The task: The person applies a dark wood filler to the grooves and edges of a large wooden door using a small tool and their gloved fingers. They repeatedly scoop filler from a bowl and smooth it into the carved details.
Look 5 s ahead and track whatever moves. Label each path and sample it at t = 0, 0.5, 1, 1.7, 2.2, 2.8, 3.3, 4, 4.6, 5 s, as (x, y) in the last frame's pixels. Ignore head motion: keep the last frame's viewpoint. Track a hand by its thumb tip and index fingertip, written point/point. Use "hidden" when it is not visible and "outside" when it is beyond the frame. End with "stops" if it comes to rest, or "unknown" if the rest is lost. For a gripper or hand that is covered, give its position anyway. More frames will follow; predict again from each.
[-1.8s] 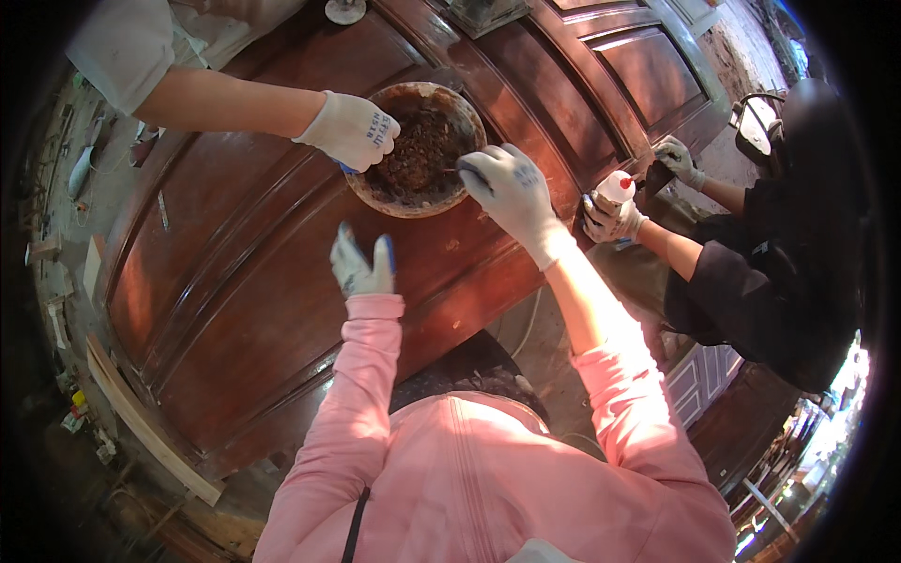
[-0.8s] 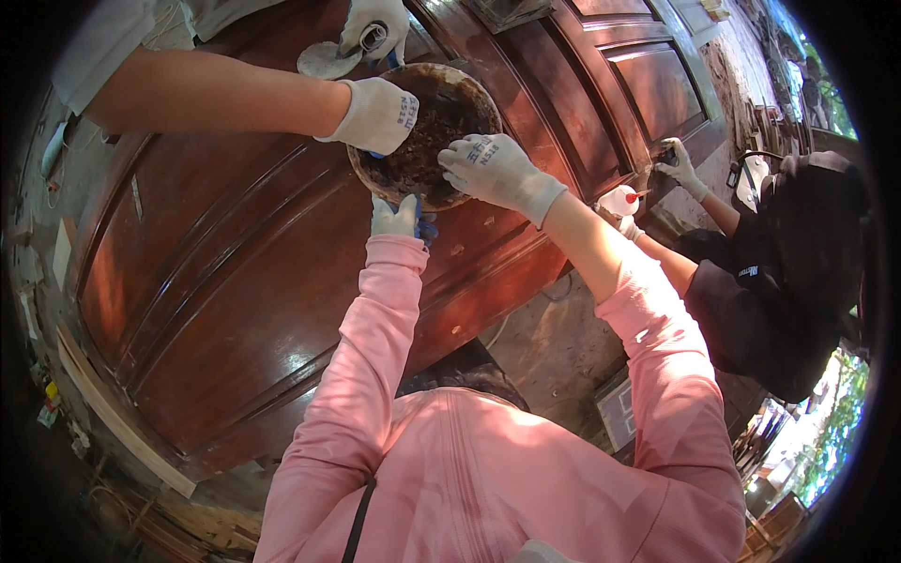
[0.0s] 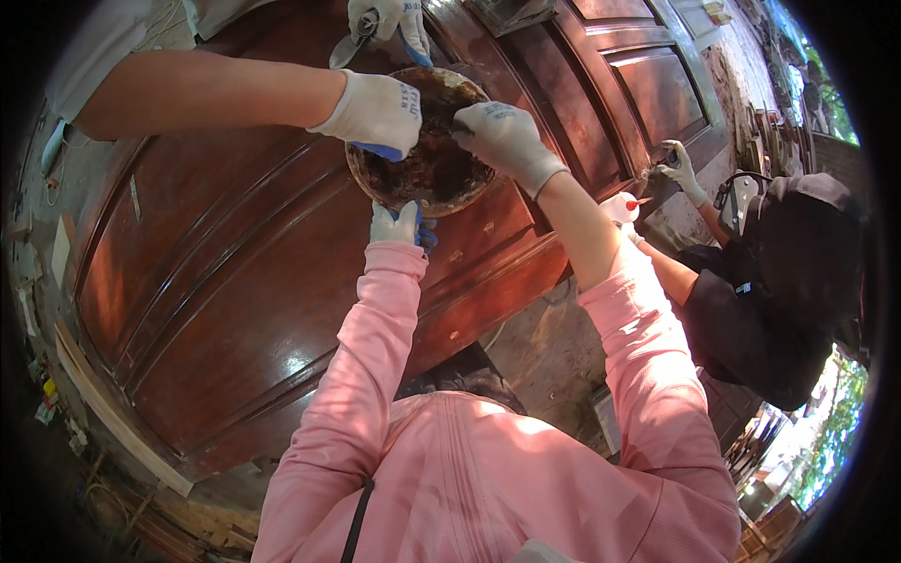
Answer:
small flat filler spatula: hidden hidden hidden hidden hidden (483, 141) (471, 153) (488, 176) (489, 276) (481, 207)
left hand: (413, 201)/(398, 190) (412, 197)/(400, 190) (410, 197)/(404, 192) (409, 199)/(400, 187) (407, 196)/(403, 190) (405, 191)/(404, 187) (402, 194)/(400, 189) (391, 225)/(379, 213) (393, 231)/(372, 216) (399, 191)/(379, 177)
right hand: (459, 135)/(463, 127) (445, 164)/(446, 157) (448, 128)/(453, 123) (463, 144)/(465, 143) (469, 138)/(469, 133) (493, 156)/(495, 146) (491, 174)/(488, 159) (501, 190)/(496, 170) (502, 291)/(498, 275) (492, 219)/(493, 208)

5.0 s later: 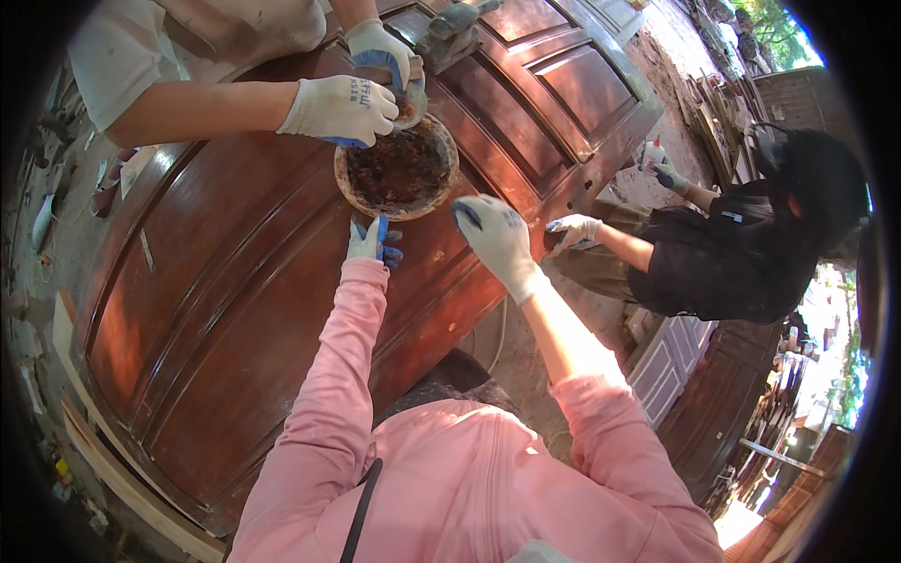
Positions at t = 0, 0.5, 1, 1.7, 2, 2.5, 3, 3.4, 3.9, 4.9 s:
round bowl of dark wood filler: (396, 165) (398, 168) (396, 167) (396, 167) (397, 166) (396, 167) (389, 165) (408, 207) (549, 221) (498, 206)
small flat filler spatula: (448, 207) hidden hidden (437, 172) (440, 177) (392, 182) (499, 273) (568, 274) (634, 248) (591, 228)
left hand: (380, 215)/(361, 210) (381, 211)/(376, 204) (379, 213)/(373, 203) (378, 212)/(376, 207) (378, 210)/(377, 206) (378, 209)/(377, 205) (380, 205)/(382, 193) (394, 257)/(388, 231) (518, 274)/(501, 246) (471, 264)/(455, 238)
right hand: (459, 214)/(458, 206) (414, 198)/(416, 196) (417, 193)/(423, 191) (447, 176)/(447, 170) (452, 181)/(452, 177) (410, 182)/(411, 182) (511, 278)/(503, 272) (581, 283)/(573, 278) (643, 257)/(637, 248) (608, 232)/(599, 231)

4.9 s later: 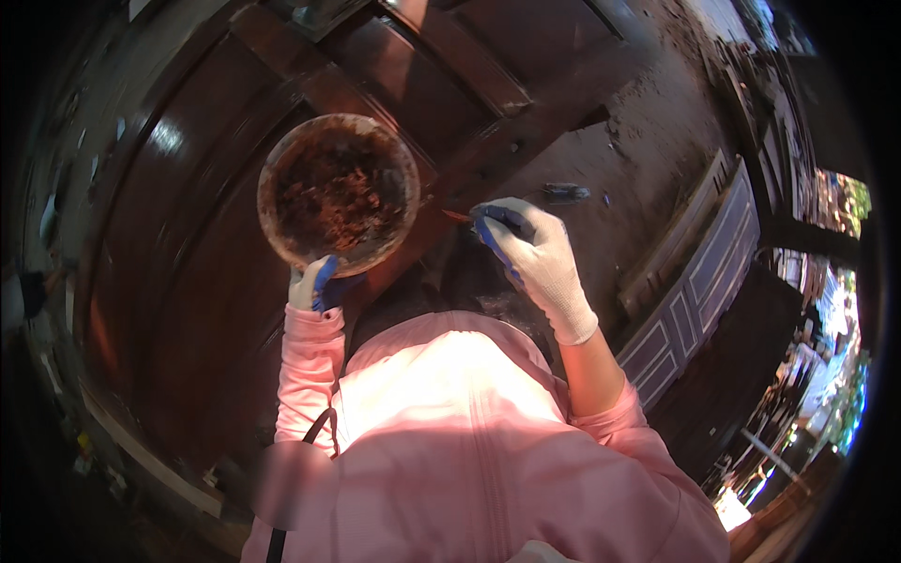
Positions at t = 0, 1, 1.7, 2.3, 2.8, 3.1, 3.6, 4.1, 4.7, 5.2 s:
round bowl of dark wood filler: (338, 194) (353, 183) (345, 181) (250, 197) (269, 189) stops
small flat filler spatula: (459, 217) hidden (400, 212) (442, 160) (429, 173) (433, 177) (434, 181) (431, 178) (429, 169) (432, 164)
left hand: (325, 260)/(323, 225) (369, 259)/(328, 224) (351, 261)/(344, 238) (264, 255)/(260, 244) (358, 230)/(336, 224) (366, 225)/(341, 221) stops
right hand: (483, 223)/(479, 219) (380, 211)/(383, 198) (429, 200)/(419, 199) (463, 156)/(453, 152) (447, 174)/(438, 163) (452, 182)/(443, 172) (452, 179)/(444, 173) (450, 177)/(441, 172) (438, 162)/(435, 159) (443, 153)/(441, 151)

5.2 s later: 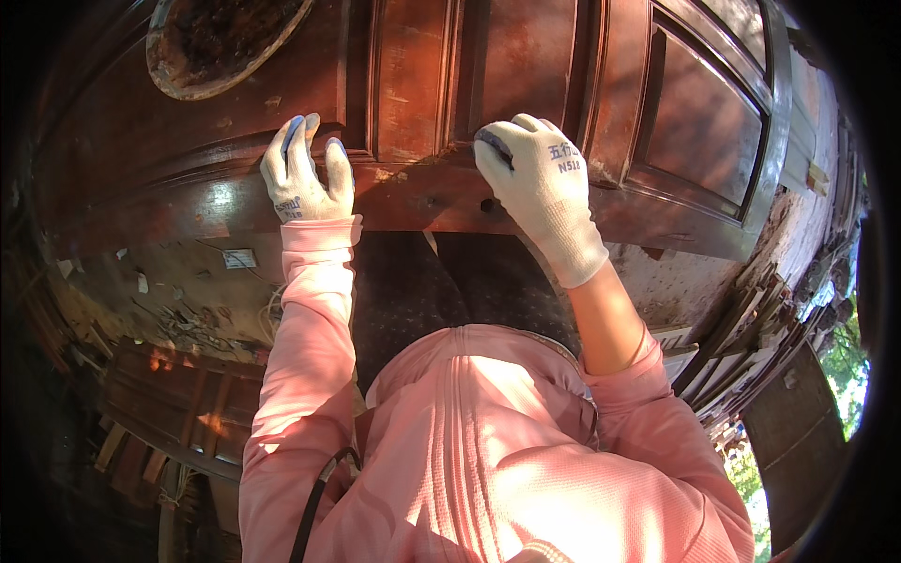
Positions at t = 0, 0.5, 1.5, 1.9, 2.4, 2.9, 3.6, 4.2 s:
small flat filler spatula: (463, 144) (451, 142) (459, 142) (463, 142) hidden hidden (467, 180) (492, 274)
left hand: (335, 143)/(309, 117) (337, 141)/(317, 119) (335, 143)/(313, 117) (335, 142)/(314, 117) (336, 140)/(311, 117) (334, 139)/(311, 118) (334, 141)/(316, 117) (394, 188)/(400, 154)
right hand: (488, 146)/(489, 140) (473, 138)/(476, 137) (470, 126)/(477, 121) (482, 128)/(487, 117) (466, 128)/(475, 127) (469, 127)/(477, 128) (500, 193)/(494, 179) (516, 295)/(497, 271)

